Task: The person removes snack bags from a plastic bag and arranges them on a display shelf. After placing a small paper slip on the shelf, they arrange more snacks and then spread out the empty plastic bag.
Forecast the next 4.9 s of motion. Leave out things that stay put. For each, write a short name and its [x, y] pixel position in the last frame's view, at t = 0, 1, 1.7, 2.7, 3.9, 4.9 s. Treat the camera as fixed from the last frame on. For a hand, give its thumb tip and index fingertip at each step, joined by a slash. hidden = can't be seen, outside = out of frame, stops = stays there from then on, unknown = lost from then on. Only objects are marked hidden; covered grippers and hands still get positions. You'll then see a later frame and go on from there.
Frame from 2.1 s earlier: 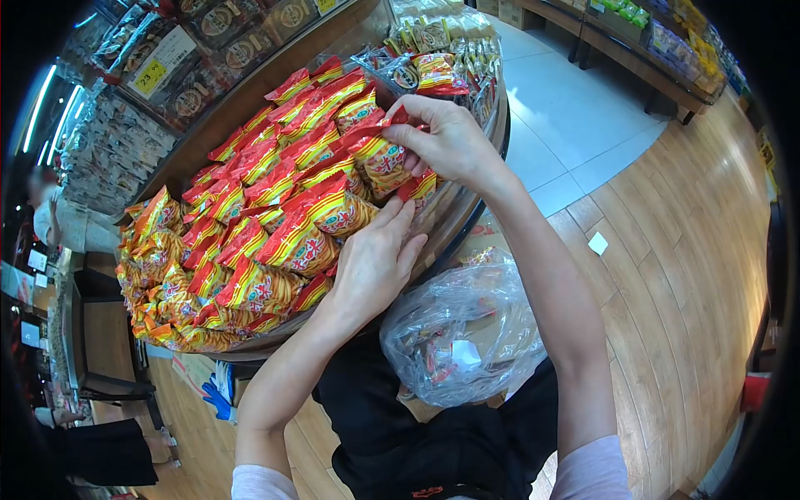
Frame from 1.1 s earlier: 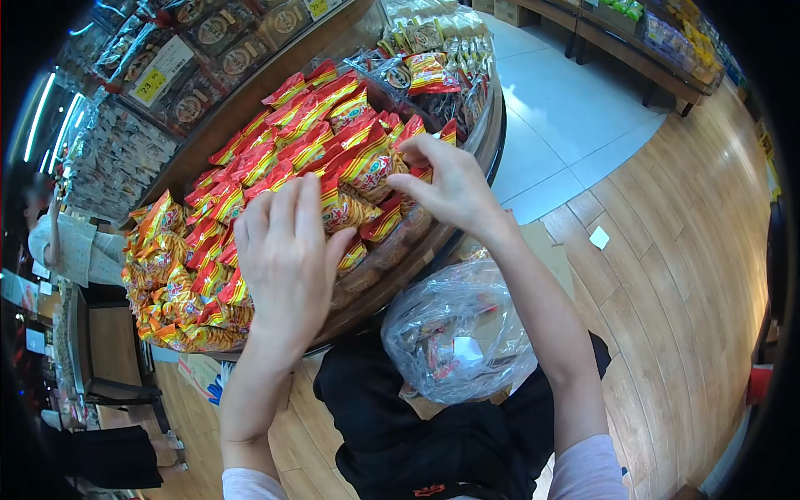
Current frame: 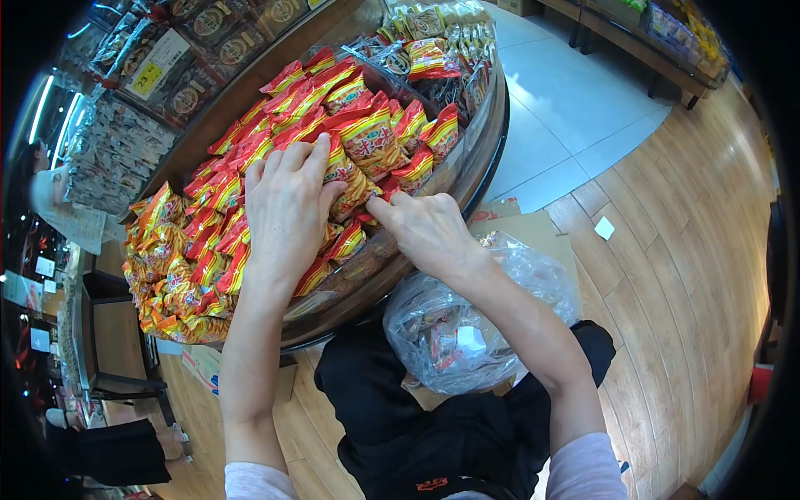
left hand: [337, 184]/[325, 137] [343, 192]/[330, 147] [343, 192]/[330, 148] [356, 193]/[338, 121] [373, 183]/[358, 120] [435, 297]/[445, 273]
right hand: [400, 220]/[382, 206] [384, 225]/[387, 223] [380, 226]/[380, 221] [398, 172]/[406, 148] [424, 149]/[415, 113] [499, 283]/[495, 276]

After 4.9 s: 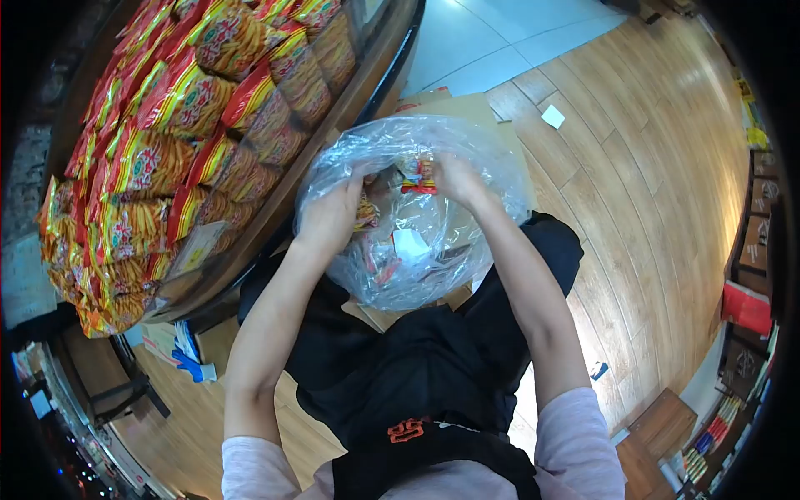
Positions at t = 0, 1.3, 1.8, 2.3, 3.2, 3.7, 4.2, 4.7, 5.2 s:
pair of red and yellow snack bags: hidden [394, 201] [417, 230] [411, 193] outside outside outside outside outside
left hand: [351, 201]/[359, 170] [376, 197]/[370, 194] [406, 210]/[420, 214] [416, 240]/[396, 168] [218, 47]/outside outside outside outside/[191, 10] outside
right hand: [431, 174]/[426, 167] [416, 203]/[428, 200] [430, 241]/[432, 223] [403, 234]/[422, 165] outside [266, 1]/outside outside outside outside

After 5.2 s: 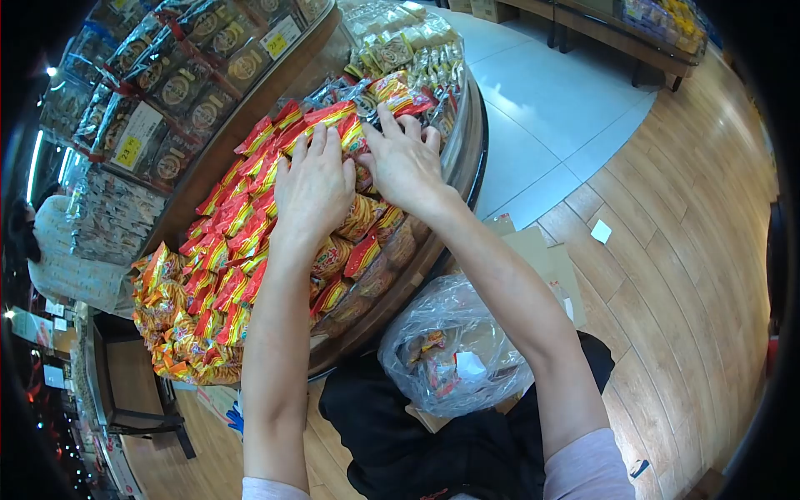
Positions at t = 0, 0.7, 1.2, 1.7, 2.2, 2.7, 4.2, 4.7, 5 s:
pair of red and yellow snack bags: [338, 129] [364, 152] [366, 153] [357, 155] [347, 148] [358, 157] [337, 145] hidden hidden
red and yellow snack bag: [399, 94] [399, 94] [398, 94] [428, 97] [377, 159] [389, 117] [363, 163] [363, 163] hidden
left hand: [348, 163]/[325, 123] [360, 144]/[333, 124] [356, 154]/[366, 112] [346, 160]/[346, 128] [335, 146]/[344, 132] [358, 168]/[348, 138] [337, 131]/[330, 97] [349, 198]/[330, 142] [325, 247]/[286, 188]
right hand: [364, 157]/[369, 130] [491, 175]/[487, 167] [407, 103]/[442, 109] [443, 60]/[441, 53] [373, 132]/[357, 129] [413, 117]/[423, 98] [383, 187]/[401, 138] [384, 177]/[398, 134] [351, 203]/[334, 157]

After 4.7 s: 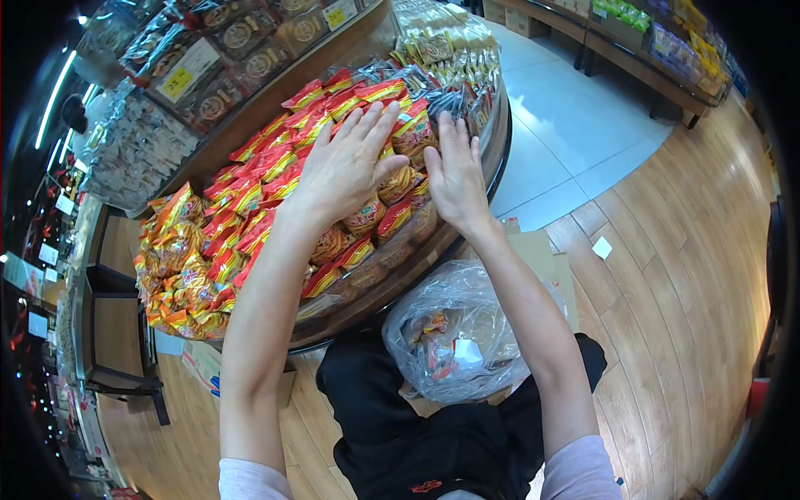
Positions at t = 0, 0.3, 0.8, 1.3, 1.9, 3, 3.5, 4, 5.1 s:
clear plastic bag: [455, 331] [455, 331] [455, 331] [473, 329] [478, 323] [469, 334] stops
red and yellow snack bag: hidden hidden hidden hidden hidden [455, 330] [450, 338] [427, 352] [403, 377]
red and yellow snack bag: hidden hidden hidden hidden hidden [491, 363] [490, 342] [463, 366] [424, 388]
left hand: [398, 158]/[387, 107] [369, 198]/[342, 138] [366, 206]/[347, 151] [428, 378]/[436, 355] [425, 326]/[438, 321] [448, 344]/[441, 320] [454, 339]/[453, 328] [437, 367]/[429, 340] [429, 404]/[428, 373]
right hand: [428, 148]/[445, 114] [401, 162]/[395, 117] [452, 191]/[443, 159] [451, 368]/[453, 362] [524, 362]/[520, 353] [502, 358]/[506, 353] [508, 353]/[515, 345] [473, 383]/[486, 346] [444, 419]/[442, 387]

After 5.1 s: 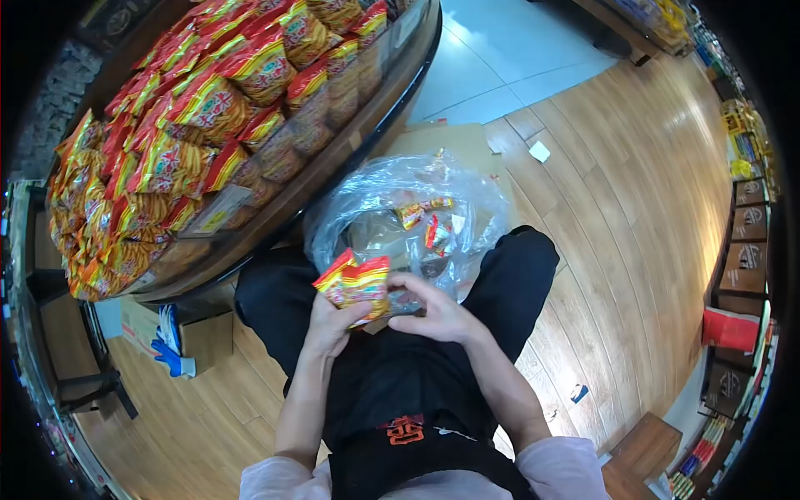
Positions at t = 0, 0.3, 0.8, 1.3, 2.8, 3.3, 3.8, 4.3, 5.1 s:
red and yellow snack bag: [336, 276] [327, 279] [336, 264] [332, 266] [117, 76] stops
red and yellow snack bag: [364, 289] [353, 290] [365, 274] [361, 273] [145, 38] stops
red and yellow snack bag: [438, 234] [431, 232] [439, 255] [429, 232] outside [184, 2] stops
pair of red and yellow snack bags: hidden hidden hidden hidden hidden hidden hidden [433, 190] [437, 214]
left hand: [373, 305]/[365, 270] [349, 295]/[352, 271] [367, 279]/[359, 251] [367, 280]/[359, 257] [114, 66]/[98, 77] [117, 46]/[108, 21] [169, 22]/outside [390, 211]/[414, 191] [405, 199]/[409, 203]
right hand: [394, 322]/[385, 283] [435, 240]/[437, 219] [464, 243]/[429, 228] [449, 235]/[442, 220] [145, 10]/outside outside [460, 179]/[450, 195] [450, 180]/[445, 178] [425, 181]/[427, 172]

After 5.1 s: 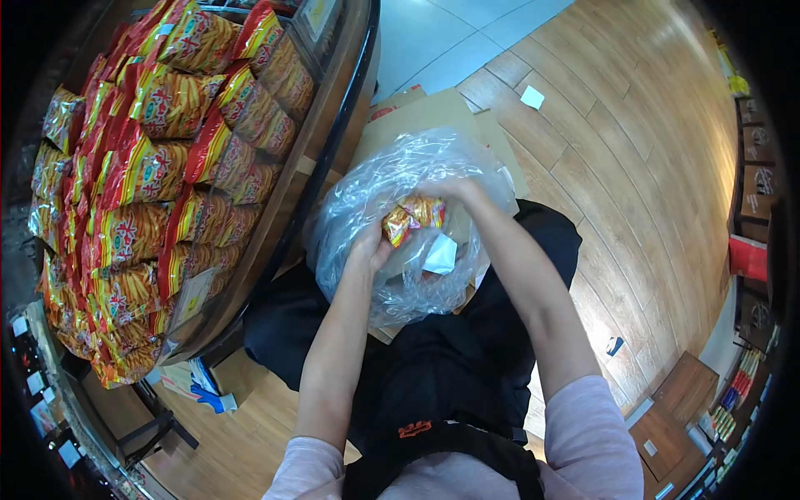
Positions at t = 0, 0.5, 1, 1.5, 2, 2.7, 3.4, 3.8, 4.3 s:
red and yellow snack bag: [398, 225] [405, 265] [377, 223] [372, 269] [95, 365] [40, 341] [24, 281] [38, 255] hidden
pair of red and yellow snack bags: [426, 210] [458, 218] [451, 160] [387, 201] [388, 209] hidden [107, 34] [110, 46] hidden
left hand: [386, 203]/[393, 203] [386, 248]/[405, 231] [363, 214]/[379, 200] [378, 270]/[374, 256] [97, 376]/[76, 339] [42, 350]/[34, 329] [21, 284]/[21, 270] [33, 254]/[36, 249] unknown
right hand: [404, 177]/[405, 163] [466, 199]/[443, 196] [471, 145]/[444, 142] [384, 215]/[389, 190] [395, 223]/[397, 204] unknown

